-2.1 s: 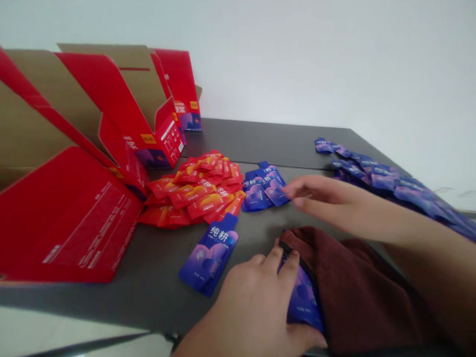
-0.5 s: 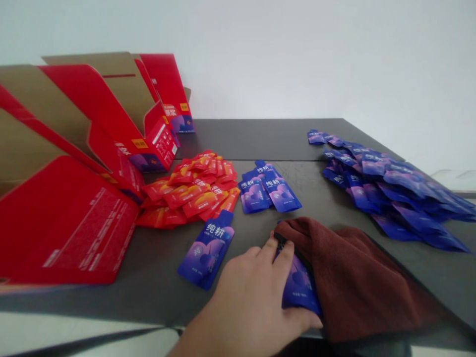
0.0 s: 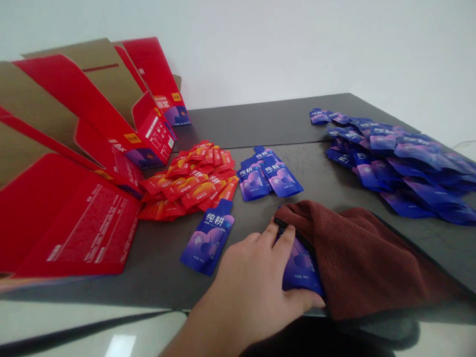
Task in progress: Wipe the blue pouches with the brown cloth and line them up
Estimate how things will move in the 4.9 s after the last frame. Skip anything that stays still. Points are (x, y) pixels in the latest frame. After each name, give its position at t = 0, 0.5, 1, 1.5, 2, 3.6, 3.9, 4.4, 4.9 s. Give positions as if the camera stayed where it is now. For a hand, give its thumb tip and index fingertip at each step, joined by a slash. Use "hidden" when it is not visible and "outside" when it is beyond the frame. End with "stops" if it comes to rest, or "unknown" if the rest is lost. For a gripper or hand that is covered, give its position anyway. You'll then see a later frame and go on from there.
brown cloth: (361, 260) (345, 269) (364, 299) (374, 313) (374, 328) (404, 345) (404, 353) (387, 302) (365, 315)
blue pouch: (297, 264) (297, 261) (296, 257) (295, 257) (292, 252) (324, 276) (326, 278) (297, 236) (296, 233)
left hand: (321, 301)/(293, 230) (312, 298)/(280, 207) (313, 296)/(279, 207) (308, 293)/(277, 208) (308, 290)/(278, 210) (352, 350)/(324, 236) (339, 327)/(315, 230) (288, 260)/(282, 210) (301, 261)/(285, 208)

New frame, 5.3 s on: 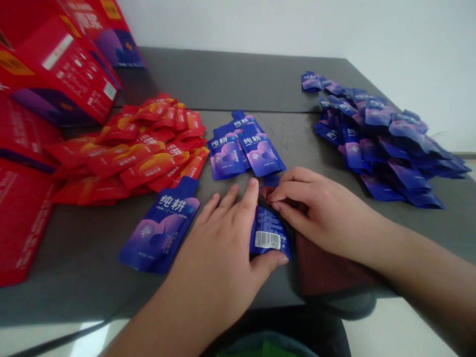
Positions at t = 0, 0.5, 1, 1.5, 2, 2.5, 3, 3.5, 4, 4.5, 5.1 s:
brown cloth: (327, 263) (338, 255) (340, 291) (327, 251) (351, 283) (333, 256) (348, 276) (327, 260) (334, 258) (323, 258) (319, 234)
left hand: (275, 250)/(258, 183) (265, 232)/(260, 186) (268, 252)/(267, 180) (274, 255)/(262, 179) (280, 256)/(261, 178) (278, 250)/(261, 179) (272, 237)/(258, 178) (274, 246)/(259, 177) (273, 247)/(258, 180) (272, 244)/(261, 179) (235, 263)/(252, 237)
right hand: (278, 204)/(271, 209) (295, 190)/(289, 185) (273, 240)/(266, 241) (276, 195)/(270, 198) (290, 247)/(280, 253) (275, 205)/(269, 207) (293, 229)/(279, 226) (272, 208)/(264, 210) (289, 199)/(279, 188) (272, 199)/(268, 200) (283, 173)/(281, 174)

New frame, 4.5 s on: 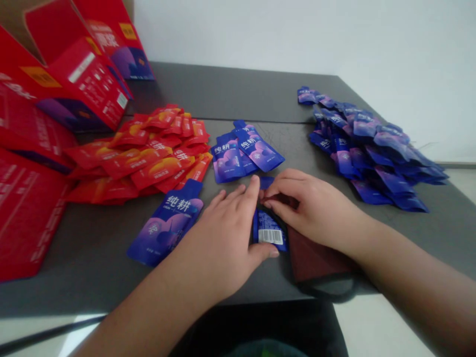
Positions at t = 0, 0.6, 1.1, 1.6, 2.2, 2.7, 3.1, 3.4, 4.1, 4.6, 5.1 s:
brown cloth: (316, 254) (312, 232) (335, 227) (335, 227) (335, 227) (332, 232) (306, 238) (300, 229) (309, 240) stops
blue pouch: (269, 220) (263, 230) (299, 194) (385, 113) hidden hidden hidden hidden hidden hidden hidden
blue pouch: (165, 225) (165, 225) (165, 225) (170, 222) (233, 227) (262, 245) (252, 222) (256, 228) (258, 234) (251, 242) (251, 242)
small bunch of blue pouches: (245, 153) (245, 153) (245, 153) (245, 153) (245, 153) (245, 153) (245, 153) (245, 153) (248, 156) (266, 119) (269, 134)
left hand: (270, 244)/(260, 182) (236, 260)/(251, 236) (280, 207)/(278, 201) (201, 206)/(193, 188) (236, 236)/(234, 206) (281, 287)/(280, 226) (259, 249)/(246, 182) (272, 260)/(260, 187) (282, 257)/(257, 198) (272, 220)/(219, 159) (255, 158)/(253, 141)
right hand: (269, 201)/(266, 202) (280, 178)/(279, 179) (329, 204)/(286, 181) (386, 113)/(391, 111) (322, 180)/(308, 151) (308, 200)/(285, 175) (258, 238)/(256, 241) (260, 205)/(257, 209) (233, 162)/(246, 142) (259, 128)/(268, 90) (245, 157)/(262, 100)

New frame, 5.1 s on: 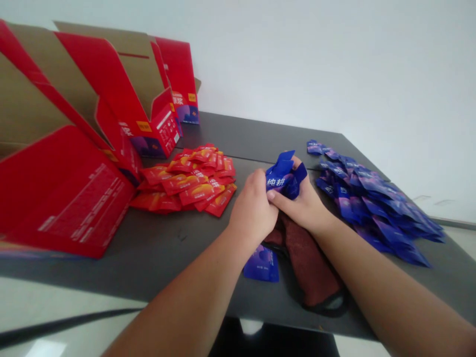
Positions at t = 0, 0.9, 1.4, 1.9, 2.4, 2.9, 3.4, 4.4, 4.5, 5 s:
brown cloth: (309, 261) (309, 261) (309, 261) (309, 261) (321, 276) (331, 291) (320, 289) (319, 294) (318, 297) (318, 303)
blue pouch: (261, 261) (261, 261) (261, 261) (267, 263) (266, 262) (269, 266) (270, 270) (269, 273) (269, 266) (269, 266)
small bunch of blue pouches: (284, 178) (283, 187) (282, 184) (275, 186) (278, 199) stops
left hand: (271, 194)/(272, 182) (284, 211)/(284, 181) (283, 209)/(280, 187) (280, 292)/(262, 231) (269, 293)/(260, 226) (269, 308)/(270, 225) (276, 306)/(262, 230) (272, 306)/(262, 235) outside/(265, 276) unknown
right hand: (266, 194)/(281, 156) (262, 187)/(278, 166) (264, 186)/(272, 180) (266, 194)/(279, 177) (285, 264)/(275, 249) (272, 285)/(275, 292) (279, 237)/(276, 222) (274, 239)/(273, 242) stops

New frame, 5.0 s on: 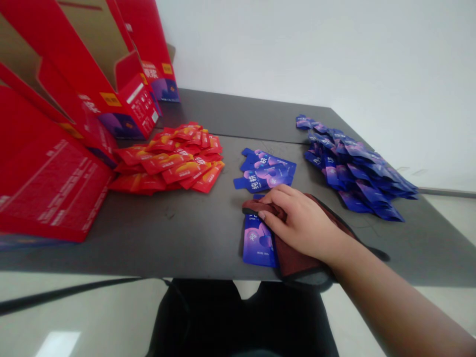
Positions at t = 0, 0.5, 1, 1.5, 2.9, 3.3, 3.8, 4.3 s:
brown cloth: (303, 255) (306, 255) (312, 264) (307, 248) (310, 250) (317, 268) (316, 233) (316, 234)
blue pouch: (258, 236) (258, 236) (257, 228) (260, 234) (262, 233) (263, 230) (273, 224) (272, 237)
right hand: (262, 212)/(264, 212) (262, 212)/(258, 203) (264, 238)/(260, 239) (268, 206)/(267, 209) (275, 211)/(269, 203) (269, 233)/(266, 234) (289, 185)/(289, 184) (291, 185)/(292, 182)

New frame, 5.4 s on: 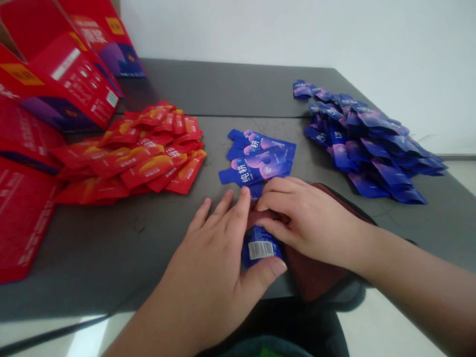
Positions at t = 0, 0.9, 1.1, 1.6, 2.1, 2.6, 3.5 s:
brown cloth: (318, 266) (317, 278) (312, 268) (309, 241) (334, 302) (319, 274) (336, 305)
left hand: (270, 255)/(251, 194) (263, 253)/(247, 188) (262, 252)/(245, 187) (260, 250)/(242, 189) (259, 258)/(244, 191) (261, 251)/(242, 190) (262, 254)/(244, 191)
right hand: (257, 222)/(259, 221) (253, 240)/(252, 239) (254, 224)/(253, 224) (269, 188)/(266, 186) (262, 267)/(253, 265) (254, 230)/(253, 230) (267, 258)/(250, 257)

